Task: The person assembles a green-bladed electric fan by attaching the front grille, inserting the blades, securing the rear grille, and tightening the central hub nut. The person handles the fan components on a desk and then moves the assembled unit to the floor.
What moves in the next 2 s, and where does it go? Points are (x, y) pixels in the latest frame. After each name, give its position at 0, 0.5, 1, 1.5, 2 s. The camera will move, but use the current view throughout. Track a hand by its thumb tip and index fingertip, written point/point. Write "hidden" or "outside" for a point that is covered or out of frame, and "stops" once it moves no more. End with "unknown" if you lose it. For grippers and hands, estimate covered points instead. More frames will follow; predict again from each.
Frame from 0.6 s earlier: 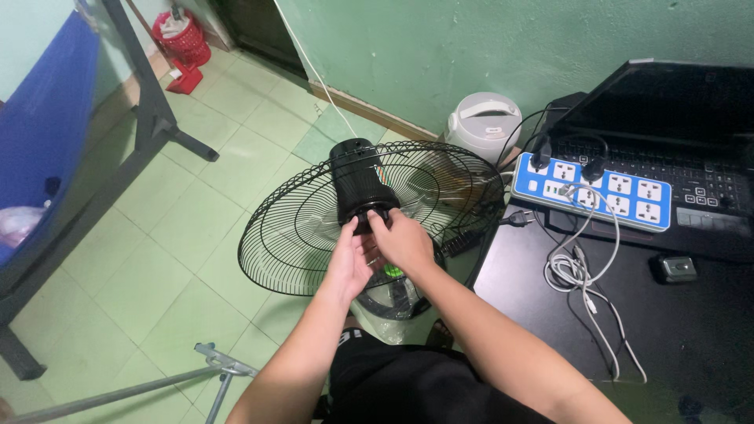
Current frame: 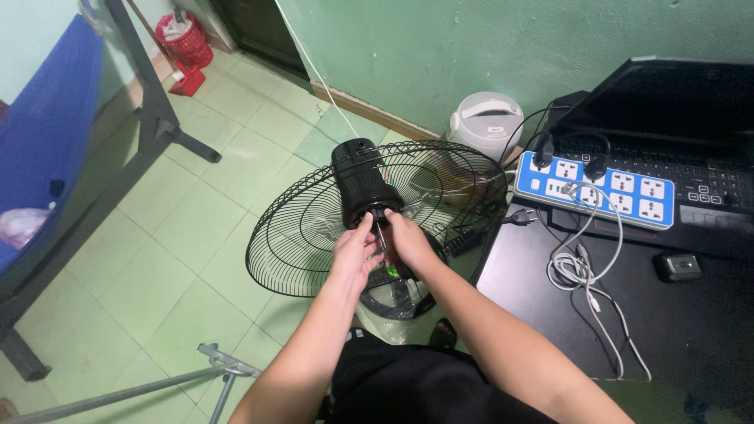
left hand: (367, 215)/(367, 230) (353, 222)/(378, 232) stops
right hand: (390, 210)/(382, 238) (378, 214)/(385, 234) (367, 216)/(390, 230) (370, 215)/(390, 228) (376, 212)/(388, 224)

